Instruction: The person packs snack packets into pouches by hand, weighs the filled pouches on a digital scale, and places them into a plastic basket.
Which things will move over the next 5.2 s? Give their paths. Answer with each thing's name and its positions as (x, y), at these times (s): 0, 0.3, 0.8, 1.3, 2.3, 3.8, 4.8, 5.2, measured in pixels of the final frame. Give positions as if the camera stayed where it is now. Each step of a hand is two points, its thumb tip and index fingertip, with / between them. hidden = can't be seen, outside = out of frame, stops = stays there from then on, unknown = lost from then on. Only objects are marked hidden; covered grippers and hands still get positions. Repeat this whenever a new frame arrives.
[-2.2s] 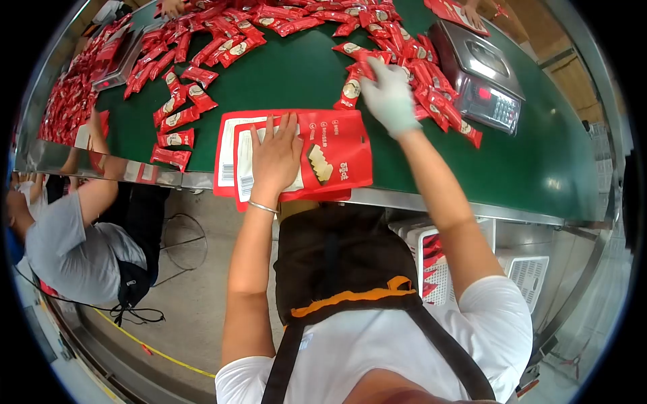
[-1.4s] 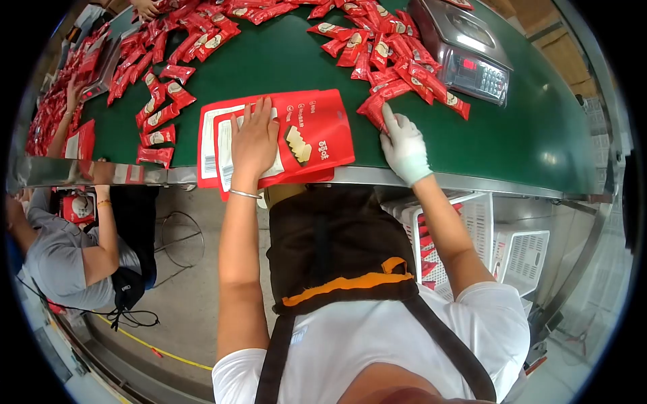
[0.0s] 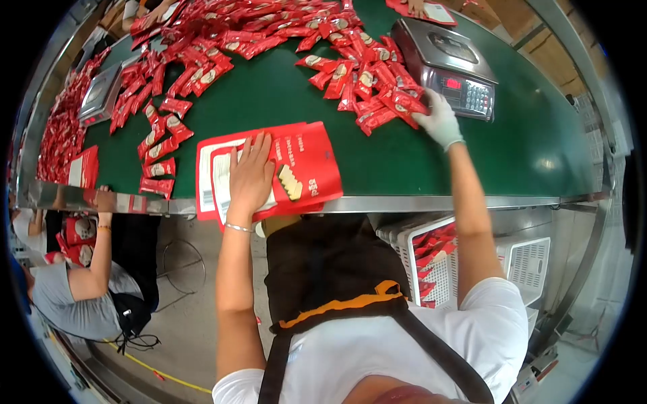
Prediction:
red snack pouch: (278, 170) (277, 172) (272, 174) (268, 177) (440, 38) (550, 182) (449, 247) hidden
bunch of red snack packets: (402, 105) (398, 129) hidden hidden hidden hidden hidden hidden
left hand: (269, 158)/(265, 133) (269, 158)/(265, 133) (272, 158)/(266, 133) (281, 158)/(268, 131) (343, 174)/(336, 147) (340, 184)/(338, 161) (320, 183)/(316, 164) (303, 179)/(293, 165)
right hand: (413, 112)/(418, 92) (410, 129)/(400, 108) (310, 162)/(303, 153) (283, 173)/(276, 168) (459, 59)/(454, 58) (552, 171)/(558, 160) (449, 248)/(447, 249) (496, 331)/(496, 323)

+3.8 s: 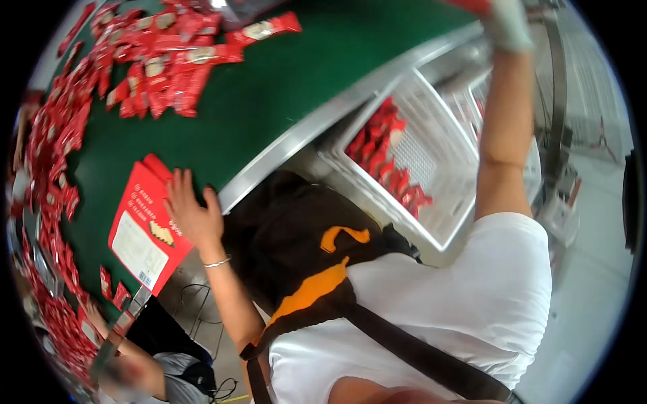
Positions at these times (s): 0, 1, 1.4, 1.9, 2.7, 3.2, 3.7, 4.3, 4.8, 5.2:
red snack pouch: (469, 5) (396, 127) hidden hidden hidden hidden hidden hidden hidden hidden
red snack pouch: (148, 226) (148, 226) (145, 230) (150, 229) (152, 226) (150, 230) (161, 211) (167, 196) stops
bunch of red snack packets: (190, 91) (190, 91) (190, 91) (190, 91) (180, 94) (168, 183) hidden hidden hidden hidden
red snack packet: (265, 29) (265, 29) (265, 29) (265, 29) (265, 29) (265, 29) (265, 29) (265, 29) (265, 29) (235, 85)
left hand: (205, 186)/(186, 168) (191, 200)/(175, 188) (172, 216)/(161, 206) (191, 220)/(174, 207) (174, 210)/(161, 206) (168, 212)/(170, 212) (190, 198)/(196, 203) (126, 194)/(127, 195) (138, 212)/(115, 202) (137, 214)/(117, 204)
right hand: outside (396, 129)/(395, 130) (442, 336)/(433, 334) (259, 343)/(241, 352) (200, 103)/(170, 92) (186, 191)/(149, 178) (192, 191)/(166, 191) (179, 210)/(164, 205) (180, 210)/(166, 203) (236, 90)/(228, 78)

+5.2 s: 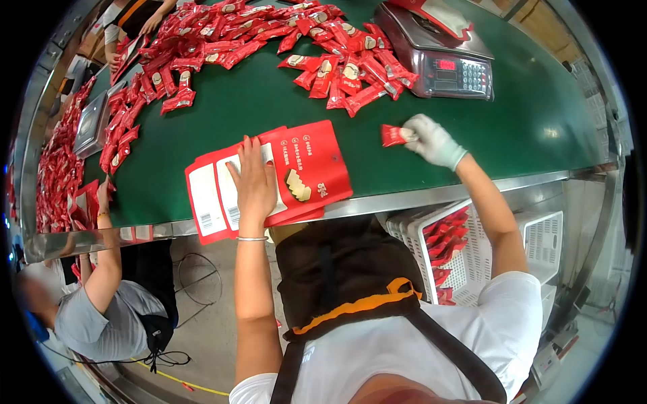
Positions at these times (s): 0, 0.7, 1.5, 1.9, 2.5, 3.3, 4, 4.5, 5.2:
red snack packet: (402, 134) (366, 118) hidden hidden hidden hidden hidden hidden hidden
bunch of red snack packets: hidden (382, 84) (382, 84) (376, 72) (389, 116) hidden hidden hidden hidden
red snack packet: hidden hidden hidden hidden (408, 87) (396, 109) (356, 147) hidden hidden
right hand: (408, 139)/(407, 127) (376, 134)/(367, 109) (301, 183)/(292, 180) (378, 86)/(382, 59) (415, 103)/(424, 83) (304, 164)/(290, 148) (365, 159)/(364, 142) (296, 172)/(279, 157) unknown

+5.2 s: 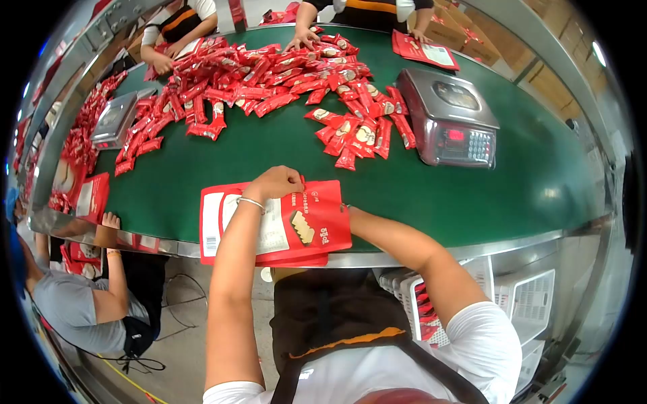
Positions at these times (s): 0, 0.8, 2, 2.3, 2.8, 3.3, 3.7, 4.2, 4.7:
red snack pouch: (288, 219) (464, 109) (464, 109) (533, 206) (456, 325) (451, 301) hidden hidden hidden
bunch of red snack packets: (334, 126) (334, 126) (334, 126) (334, 126) (334, 126) (334, 126) (334, 126) (327, 135) (359, 157)
left hand: (299, 186)/(296, 185) (376, 250)/(373, 226) (372, 244)/(368, 227) (365, 241)/(367, 227) (362, 239)/(366, 226) (351, 239)/(356, 225) (311, 247)/(309, 223) (300, 230)/(292, 208) (297, 226)/(289, 214)

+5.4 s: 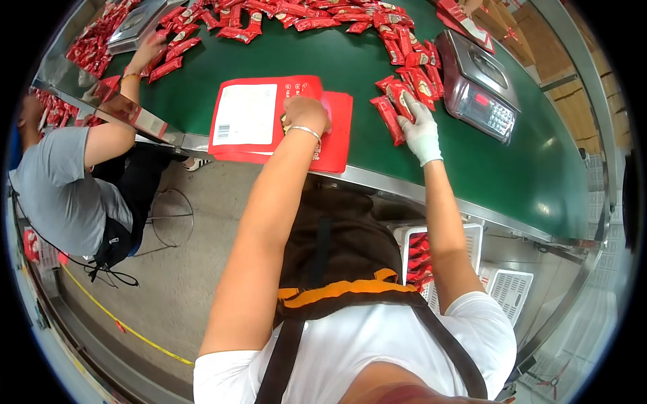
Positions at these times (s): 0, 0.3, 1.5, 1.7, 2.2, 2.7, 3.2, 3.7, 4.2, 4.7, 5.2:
red snack pouch: (268, 116) (270, 111) (274, 116) (312, 122) (320, 139) (340, 129) (320, 131) stops
left hand: (319, 120)/(306, 115) (317, 123)/(310, 123) (340, 130)/(333, 137) (383, 149)/(375, 152) (311, 103)/(307, 100) (327, 94)/(326, 95) (303, 87)/(305, 83) (315, 106)/(307, 81) (315, 103)/(307, 80) (320, 104)/(310, 79) (323, 106)/(320, 84)
right hand: (397, 119)/(401, 93) (391, 131)/(396, 103) (335, 130)/(330, 118) (337, 141)/(329, 128) (335, 141)/(327, 129) (360, 136)/(351, 124) (336, 141)/(330, 125) (357, 134)/(353, 118) (412, 105)/(417, 88) (370, 132)/(362, 117) (443, 97)/(450, 89)

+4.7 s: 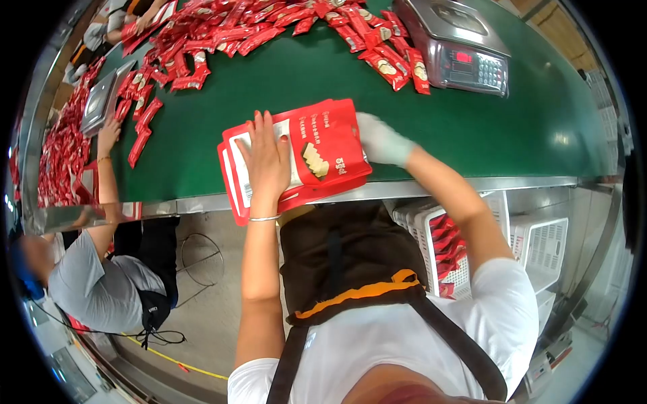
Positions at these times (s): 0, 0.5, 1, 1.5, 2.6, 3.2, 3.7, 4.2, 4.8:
red snack pouch: (297, 157) (298, 154) (296, 156) (294, 158) (291, 155) (286, 155) (292, 160) (336, 80) (482, 39)
bunch of red snack packets: (387, 67) (387, 67) (383, 63) (380, 115) hidden hidden hidden hidden hidden
red snack packet: hidden hidden hidden (387, 60) (374, 88) hidden hidden hidden hidden
right hand: (347, 143)/(333, 131) (417, 73)/(422, 60) (394, 73)/(390, 53) (407, 130)/(408, 100) (384, 100)/(385, 83) (306, 146)/(295, 134) (320, 147)/(311, 136) (371, 78)/(368, 63) (510, 108)/(495, 109)

